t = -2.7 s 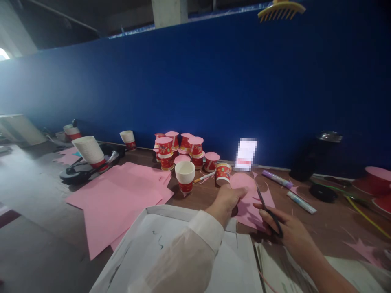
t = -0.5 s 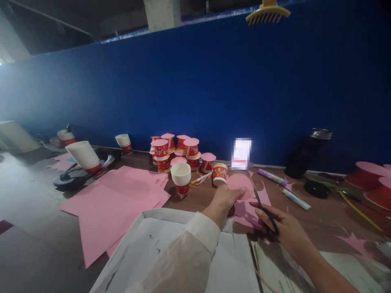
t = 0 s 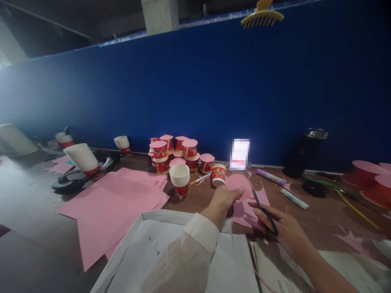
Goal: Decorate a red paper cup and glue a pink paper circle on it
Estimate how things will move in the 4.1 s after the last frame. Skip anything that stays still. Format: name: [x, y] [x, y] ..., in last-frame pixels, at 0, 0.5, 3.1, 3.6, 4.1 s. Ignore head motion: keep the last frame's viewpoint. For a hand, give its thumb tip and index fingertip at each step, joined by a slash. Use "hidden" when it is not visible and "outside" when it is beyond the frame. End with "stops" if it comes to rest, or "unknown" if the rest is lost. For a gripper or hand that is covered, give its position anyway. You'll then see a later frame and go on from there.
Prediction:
black-handled scissors: [259, 207] [260, 207] hidden [274, 200] [260, 178]
pink paper circle: [238, 186] [238, 186] [255, 195] [256, 190] [236, 169]
pink paper sheet with cut edges: [249, 212] [250, 211] [254, 214] [259, 214] [257, 214]
left hand: [245, 188]/[240, 189] [246, 187]/[238, 190] [258, 200]/[251, 201] [262, 195]/[253, 199] [245, 171]/[236, 173]

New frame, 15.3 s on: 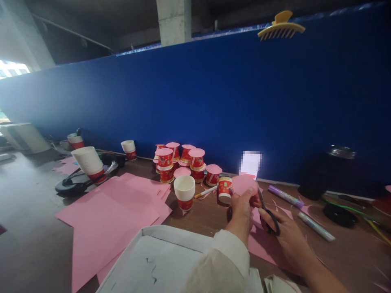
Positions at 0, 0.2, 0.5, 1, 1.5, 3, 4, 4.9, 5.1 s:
right hand: [259, 211]/[269, 227] [258, 211]/[262, 223] [259, 212]/[255, 212] [262, 207]/[258, 211] [262, 207]/[258, 210] [261, 209]/[255, 210] [260, 211]/[257, 211] [259, 209]/[253, 208] [258, 210]/[253, 208]

